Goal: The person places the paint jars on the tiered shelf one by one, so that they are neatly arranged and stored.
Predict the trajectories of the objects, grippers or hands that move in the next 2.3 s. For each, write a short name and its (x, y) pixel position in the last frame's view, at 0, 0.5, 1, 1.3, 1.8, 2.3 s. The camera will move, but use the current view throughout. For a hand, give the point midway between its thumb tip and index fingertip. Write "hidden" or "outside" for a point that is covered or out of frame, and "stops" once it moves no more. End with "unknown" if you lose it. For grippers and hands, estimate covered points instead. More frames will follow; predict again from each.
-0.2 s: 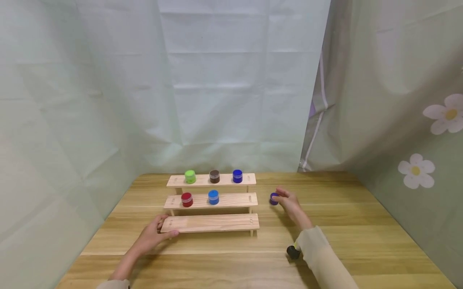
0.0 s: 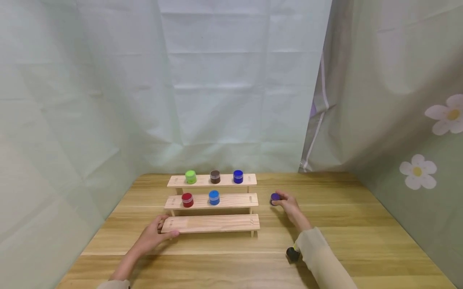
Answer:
purple paint jar: (275, 199) (275, 199) (276, 193) (272, 187) (249, 193) (235, 197)
right hand: (267, 197) (267, 198) (269, 191) (265, 185) (242, 191) (228, 196)

